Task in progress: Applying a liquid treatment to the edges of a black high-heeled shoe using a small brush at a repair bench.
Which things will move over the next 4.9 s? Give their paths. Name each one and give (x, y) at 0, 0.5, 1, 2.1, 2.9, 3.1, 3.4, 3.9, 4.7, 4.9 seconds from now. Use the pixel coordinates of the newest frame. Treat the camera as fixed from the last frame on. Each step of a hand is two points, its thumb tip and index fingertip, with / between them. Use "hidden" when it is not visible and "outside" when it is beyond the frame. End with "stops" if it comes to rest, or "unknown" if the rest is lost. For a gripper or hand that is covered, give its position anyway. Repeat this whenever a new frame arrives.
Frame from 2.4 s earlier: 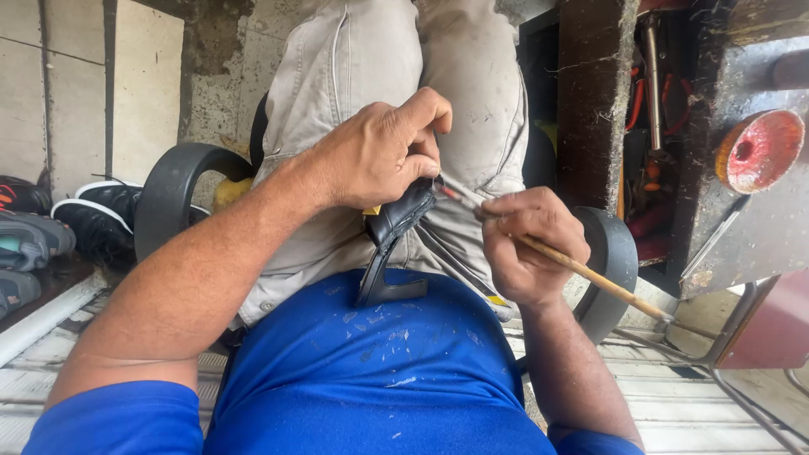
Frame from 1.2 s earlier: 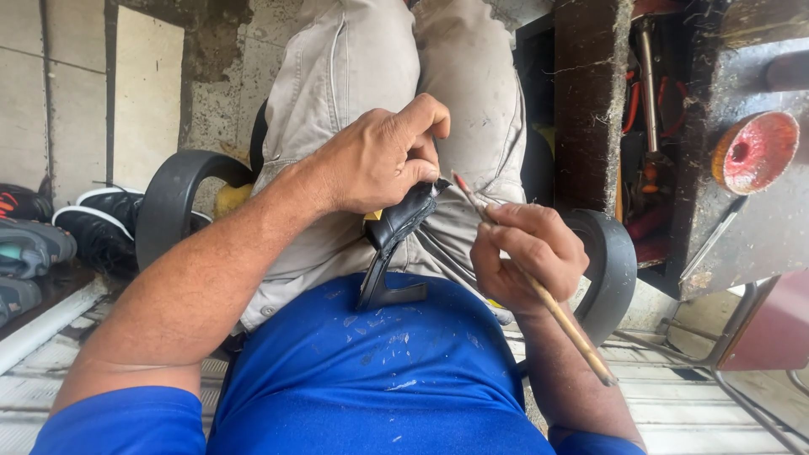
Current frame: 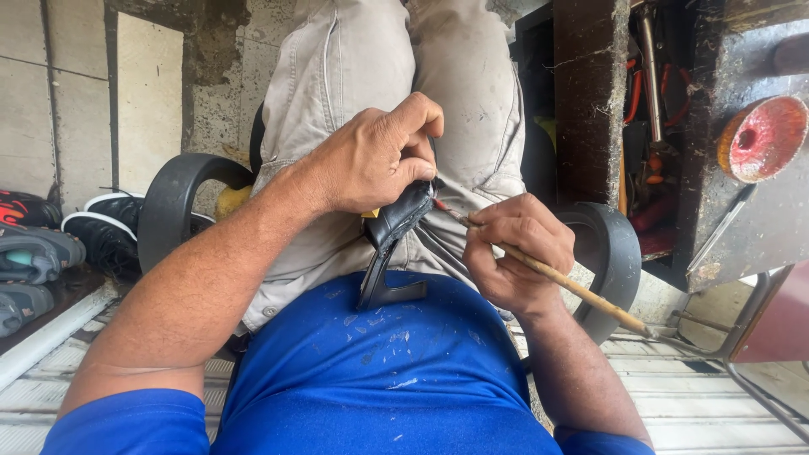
black high-heeled shoe with gold studs: (401, 212) (401, 204) (421, 215) (452, 217) (427, 206) stops
small wooden-handled brush: (541, 268) (656, 285) (654, 297) outside outside (798, 262) (590, 248) (523, 235) (542, 237) (537, 240)
left hand: (432, 169)/(439, 138) (338, 223)/(406, 172) (452, 169)/(473, 143) (466, 173)/(490, 145) (443, 159)/(458, 125) (442, 155)/(455, 122) (441, 154)/(454, 118) (445, 159)/(460, 121) stops
right hand: (471, 220)/(477, 241) (599, 226)/(613, 245) (592, 238)/(600, 255) outside outside (776, 263)/(802, 263) (529, 223)/(546, 228) (485, 210)/(475, 215) (506, 194)/(496, 215) (496, 212)/(491, 227)

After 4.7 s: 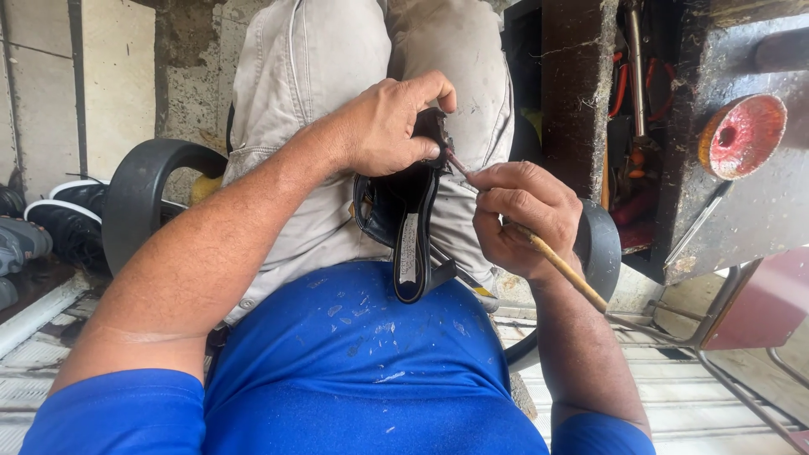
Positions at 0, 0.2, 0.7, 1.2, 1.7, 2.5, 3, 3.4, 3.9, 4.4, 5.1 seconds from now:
black high-heeled shoe with gold studs: (407, 196) (408, 196) (409, 205) (409, 205) (408, 205) (400, 201) (397, 201) (392, 183) (396, 189) stops
small wooden-handled brush: (527, 234) (522, 236) (525, 215) (550, 232) (547, 227) (541, 229) (589, 226) (583, 212) (570, 200) (570, 204) (563, 187)
left hand: (430, 153)/(446, 111) (430, 155)/(445, 113) (431, 168)/(446, 126) (431, 165)/(447, 126) (430, 167)/(445, 131) (432, 166)/(434, 151) (416, 184)/(411, 175) (404, 195)/(399, 184) (411, 176)/(428, 132) (402, 179)/(423, 121) (401, 177)/(423, 119)
right hand: (491, 189)/(481, 210) (481, 207)/(475, 223) (477, 210)/(474, 215) (509, 202)/(499, 216) (505, 202)/(500, 212) (486, 199)/(485, 216) (515, 195)/(534, 200) (510, 195)/(538, 198) (500, 184)/(529, 185) (484, 183)/(514, 189) (469, 173)/(498, 183)

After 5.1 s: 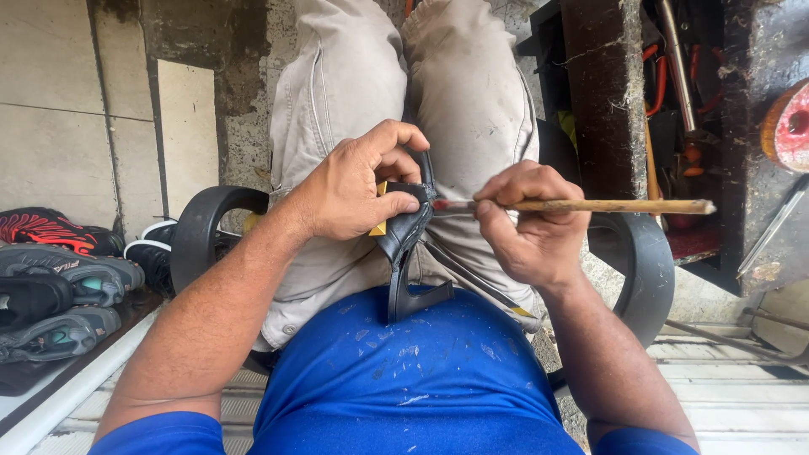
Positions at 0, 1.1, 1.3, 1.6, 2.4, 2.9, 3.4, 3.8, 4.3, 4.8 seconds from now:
small wooden-handled brush: (571, 206) outside outside outside (641, 274) (551, 250) (558, 241) (559, 246) (560, 247) (564, 240)
left hand: (412, 206)/(427, 150) (397, 201)/(393, 151) (372, 227)/(354, 191) (378, 255)/(368, 208) (407, 238)/(396, 208) (396, 236)/(388, 205) (391, 235)/(385, 205) (387, 233)/(384, 202) stops
right hand: (474, 199)/(503, 207) outside outside outside (585, 279)/(609, 264) (496, 245)/(519, 246) (502, 231)/(525, 236) (496, 234)/(519, 239) (495, 227)/(512, 234) (490, 221)/(510, 229)

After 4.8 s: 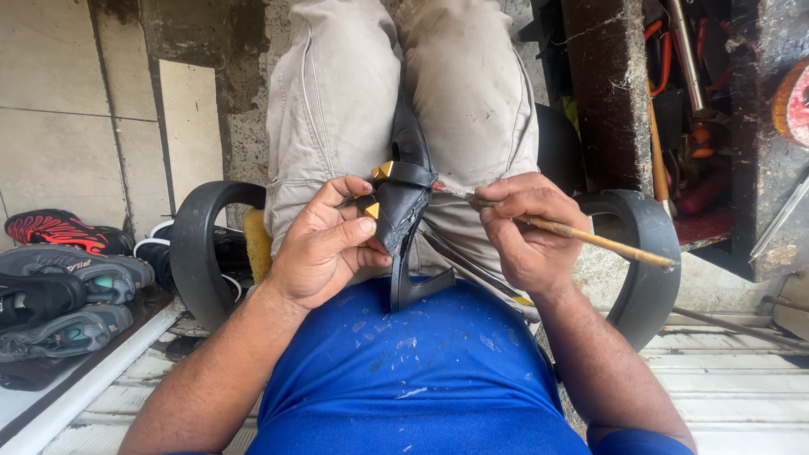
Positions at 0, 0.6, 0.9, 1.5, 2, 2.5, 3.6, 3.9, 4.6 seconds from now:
small wooden-handled brush: (552, 226) (553, 233) (544, 250) (552, 269) outside outside (533, 260) (541, 254) (545, 242)
left hand: (370, 227)/(368, 192) (371, 228)/(369, 194) (372, 229)/(370, 195) (374, 230)/(368, 194) (374, 224)/(375, 199) (370, 225)/(372, 201) (387, 222)/(386, 198) stops
right hand: (476, 210)/(497, 217) (482, 215)/(500, 222) (470, 235)/(488, 241) (480, 286)/(506, 271) outside outside (479, 267)/(501, 265) (484, 257)/(506, 254) (483, 238)/(506, 238)

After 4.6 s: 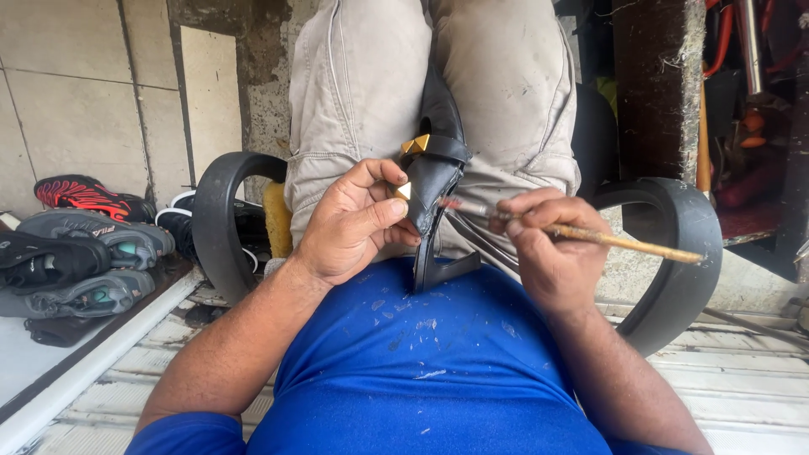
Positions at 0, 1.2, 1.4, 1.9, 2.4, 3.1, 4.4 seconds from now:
small wooden-handled brush: (571, 233) (568, 242) (569, 239) (575, 225) (574, 223) (566, 239) (736, 254)
right hand: (505, 225)/(530, 226) (503, 226)/(528, 227) (504, 226)/(529, 224) (514, 212)/(537, 212) (514, 217)/(537, 217) (495, 234)/(521, 232) (653, 233)/(686, 224)

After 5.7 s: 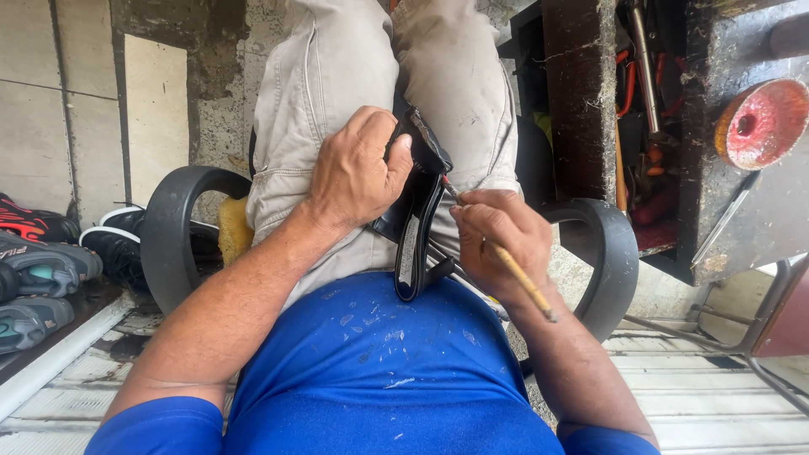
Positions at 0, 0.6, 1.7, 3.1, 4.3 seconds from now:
black high-heeled shoe with gold studs: (411, 196) (408, 200) (417, 195) (375, 214) outside
small wooden-handled brush: (498, 250) (500, 285) (547, 251) (765, 232) hidden
left hand: (404, 139)/(393, 141) (399, 138)/(385, 137) (411, 164)/(393, 159) (353, 267)/(309, 208) outside
right hand: (455, 207)/(459, 218) (446, 243)/(452, 251) (497, 205)/(508, 216) (795, 223)/outside (459, 195)/(464, 179)

